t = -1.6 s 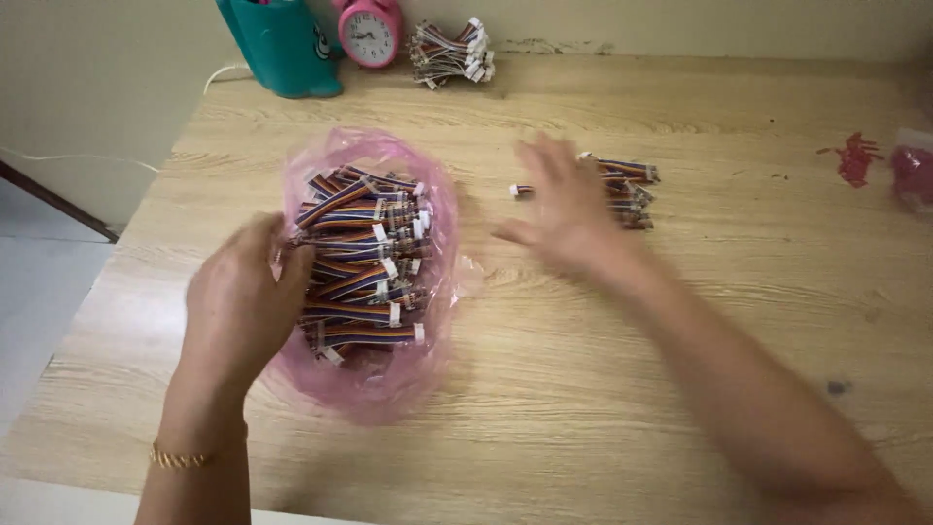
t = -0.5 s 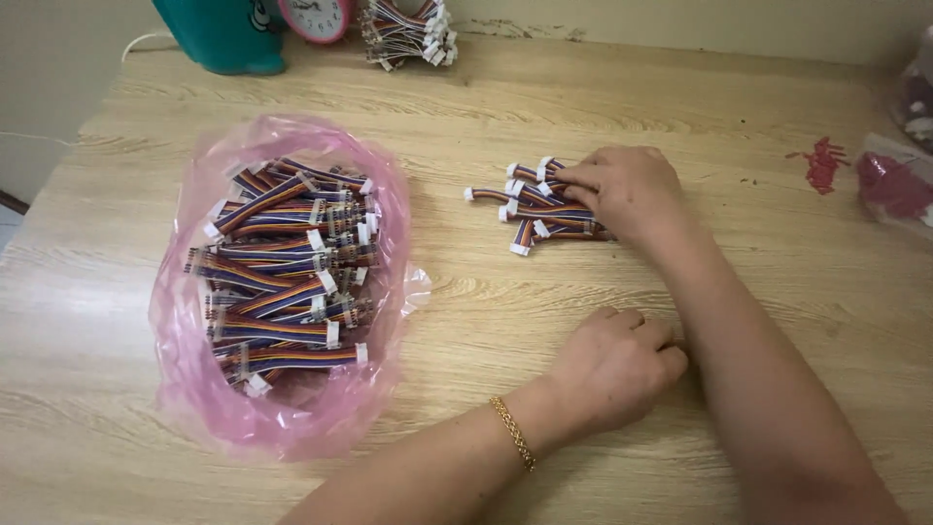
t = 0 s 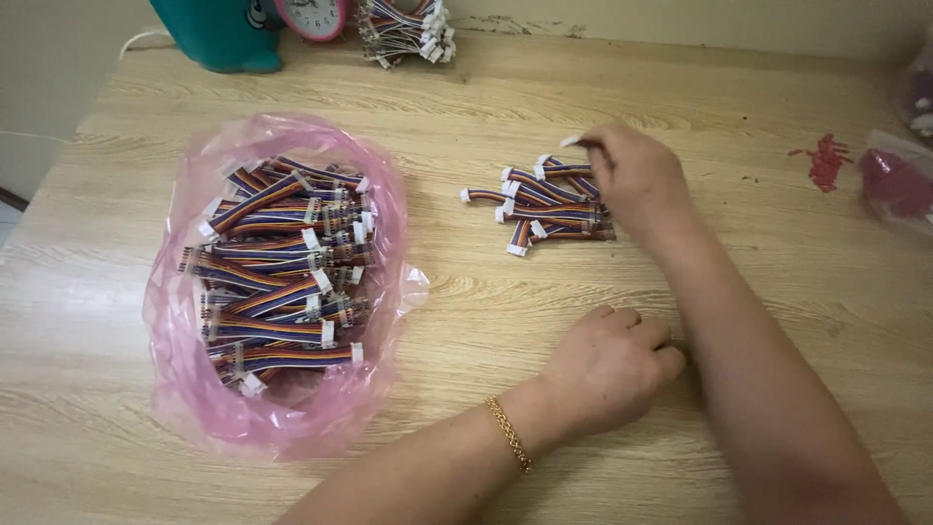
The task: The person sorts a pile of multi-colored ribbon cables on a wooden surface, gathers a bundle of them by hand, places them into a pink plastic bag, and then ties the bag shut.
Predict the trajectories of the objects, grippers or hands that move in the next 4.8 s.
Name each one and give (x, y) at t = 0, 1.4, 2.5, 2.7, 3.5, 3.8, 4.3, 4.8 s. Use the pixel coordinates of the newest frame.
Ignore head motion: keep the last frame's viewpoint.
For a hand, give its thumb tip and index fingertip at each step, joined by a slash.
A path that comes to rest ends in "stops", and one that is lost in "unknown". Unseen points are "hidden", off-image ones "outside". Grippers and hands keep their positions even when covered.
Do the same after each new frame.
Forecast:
bunch of multi-colored ribbon cables: (551, 204) (532, 211) (551, 216) (550, 215) (553, 231) (611, 130) (575, 166) (552, 185)
right hand: (592, 151)/(580, 149) (548, 230)/(545, 224) (575, 250)/(593, 239) (575, 253)/(600, 240) (564, 272)/(574, 246) (599, 158)/(608, 168) (574, 184)/(589, 186) (543, 228)/(577, 203)

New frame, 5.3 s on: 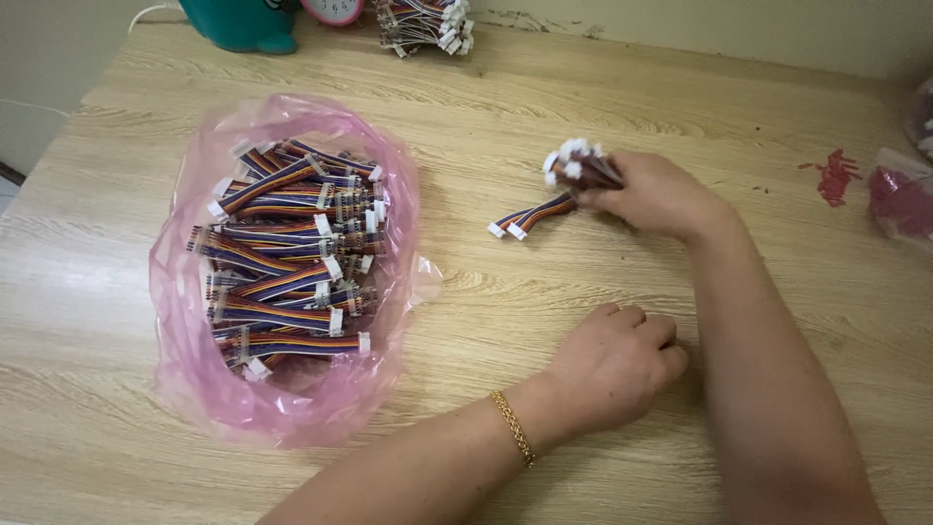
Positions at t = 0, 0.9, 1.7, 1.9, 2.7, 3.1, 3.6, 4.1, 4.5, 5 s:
pink plastic bag of cables: (286, 270) (286, 270) (286, 270) (286, 270) (286, 270) (323, 266) (321, 264) (317, 259) (304, 264) (286, 267)
bunch of multi-colored ribbon cables: (586, 169) (563, 166) (551, 170) (527, 201) (475, 178) (96, 271) (62, 271) (87, 216) outside outside
left hand: (654, 364)/(660, 366) (661, 363)/(655, 366) (656, 364)/(656, 363) (656, 364)/(653, 363) (350, 191)/(355, 186) (186, 176)/(190, 187) (155, 170)/(177, 175) (138, 165)/(162, 164) (173, 171)/(167, 147) (98, 156)/(148, 139)
right hand: (577, 203)/(597, 193) (568, 185)/(584, 186) (560, 184)/(575, 189) (554, 219)/(559, 217) (506, 189)/(519, 178) (302, 257)/(273, 212) (236, 263)/(258, 231) (190, 219)/(235, 154) (223, 259)/(256, 232) (262, 326)/(313, 314)

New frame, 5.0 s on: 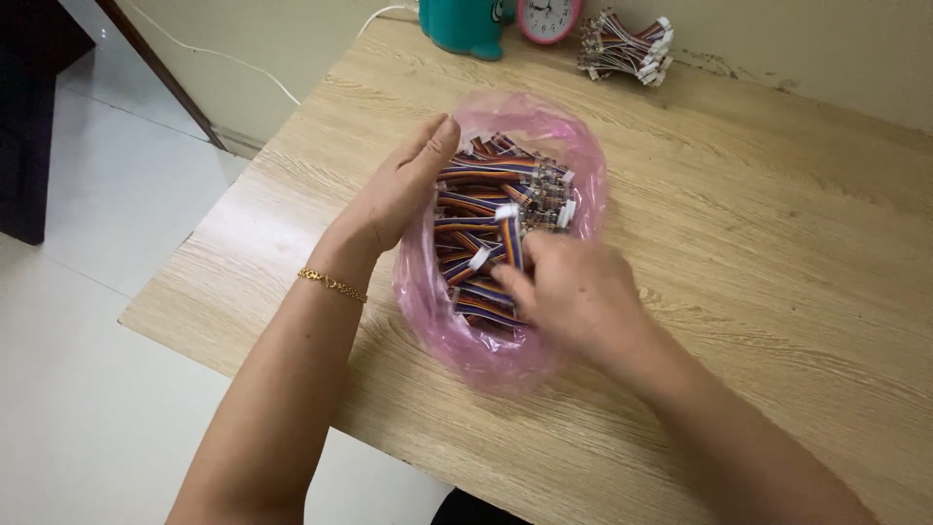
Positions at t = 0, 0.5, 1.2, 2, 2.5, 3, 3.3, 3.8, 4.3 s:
pink plastic bag of cables: (499, 242) (501, 244) (504, 243) (504, 242) (503, 244) (518, 254) (529, 260) (527, 249) (532, 246)
left hand: (457, 123)/(447, 116) (437, 112)/(461, 110) (433, 129)/(454, 116) (438, 135)/(461, 120) (359, 113)/(418, 112) (462, 155)/(488, 149) (467, 149)/(478, 126) (558, 411)/(596, 395) (500, 342)/(507, 356)
right hand: (496, 286)/(531, 287) (472, 199)/(484, 192) (553, 325)/(556, 304) (533, 284)/(540, 266) (624, 158)/(636, 139) (627, 181)/(593, 159) (602, 177)/(613, 167) (545, 147)/(555, 150) (585, 125)/(582, 115)

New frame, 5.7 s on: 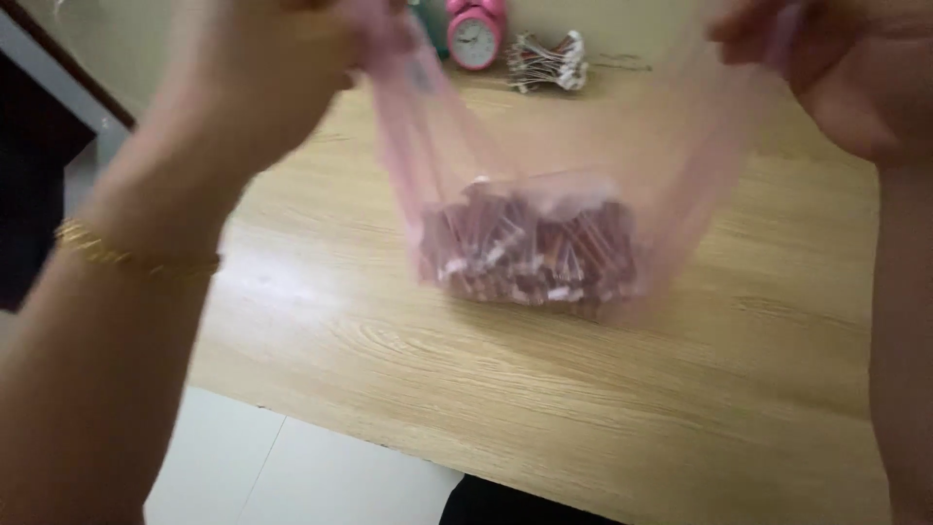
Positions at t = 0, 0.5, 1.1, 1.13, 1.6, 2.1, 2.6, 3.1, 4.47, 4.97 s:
pink plastic bag of cables: (532, 233) (682, 248) (707, 254) (702, 246) (593, 159) (515, 127) (504, 109) (512, 118) (494, 161) (515, 173)
tied wire bundle with white connectors: (547, 63) (547, 63) (547, 63) (547, 63) (547, 63) (547, 63) (528, 61) outside (518, 205) (501, 158)
left hand: (369, 30)/(380, 42) (714, 20)/(714, 38) (690, 101)/(690, 134) (682, 90)/(691, 130) outside/(526, 35) (441, 53)/(473, 79) (442, 52)/(468, 66) (437, 45)/(465, 49) (403, 63)/(450, 51) (414, 73)/(470, 158)
right hand: outside (674, 107)/(678, 91) (726, 2)/(729, 16) outside/(746, 11) outside outside (522, 93)/(546, 52) (644, 14)/(640, 2) (486, 218)/(523, 230) (480, 145)/(499, 187)

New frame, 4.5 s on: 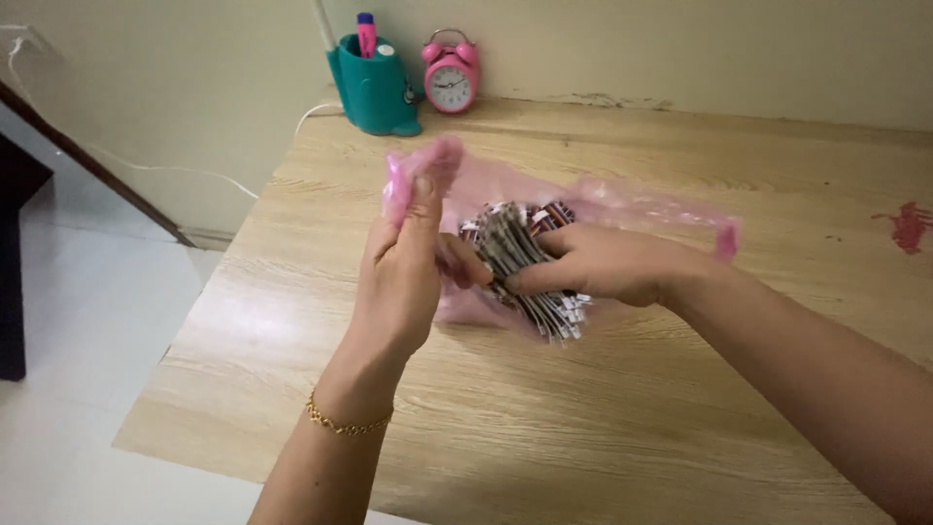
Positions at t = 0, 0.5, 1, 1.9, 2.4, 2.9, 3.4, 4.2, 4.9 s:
pink plastic bag of cables: (518, 251) (536, 257) (524, 248) (641, 274) (646, 272) (646, 280) (636, 281) (600, 278) (643, 311)
tied wire bundle with white connectors: (531, 271) (508, 220) (496, 240) hidden hidden hidden hidden hidden hidden
left hand: (431, 170)/(464, 138) (439, 174)/(488, 238) (407, 145)/(373, 221) (720, 164)/(696, 8) (698, 102)/(671, 161) (635, 191)/(677, 197) (666, 148)/(655, 146) (483, 246)/(457, 263) (618, 233)/(629, 233)
right hand: (502, 287)/(532, 289) (486, 208)/(503, 243) (622, 192)/(671, 96) (695, 60)/(710, 89) (694, 118)/(682, 110) (724, 150)/(701, 151) (661, 105)/(645, 119) (726, 178)/(728, 191) (659, 150)/(642, 172)

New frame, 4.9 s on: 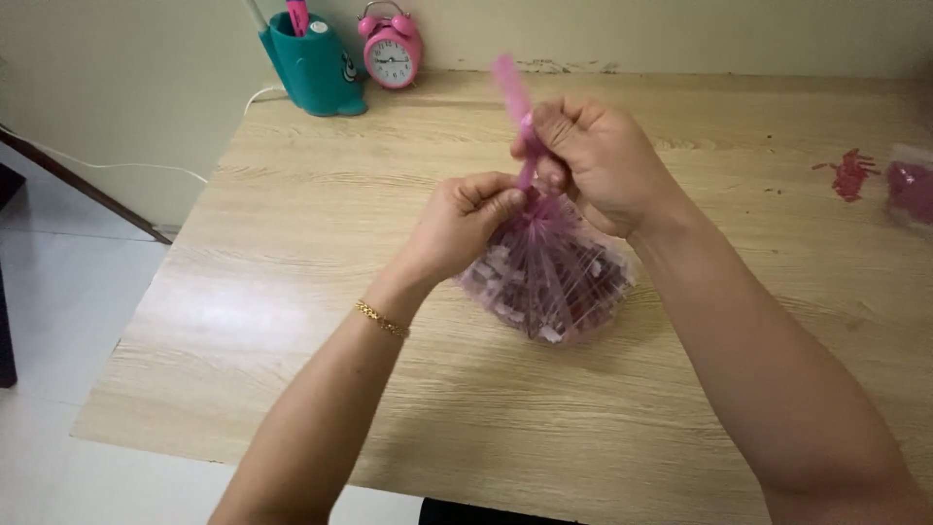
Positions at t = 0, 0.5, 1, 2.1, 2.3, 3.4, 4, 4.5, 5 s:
pink plastic bag of cables: (547, 274) (551, 263) (552, 264) (544, 283) (546, 282) (562, 291) (549, 296) (513, 300) (514, 296)
left hand: (523, 199)/(536, 198) (510, 174)/(517, 199) (508, 195)/(512, 218) (541, 183)/(527, 182) (538, 197)/(522, 159) (557, 225)/(548, 212) (538, 216)/(528, 220) (498, 240)/(490, 235) (541, 430)/(445, 306)
right hand: (541, 110)/(527, 134) (609, 117)/(609, 141) (638, 135)/(642, 168) (543, 208)/(542, 192) (548, 208)/(541, 203) (556, 211)/(552, 228) (550, 232)/(544, 232) (572, 252)/(572, 254) (543, 201)/(513, 179)

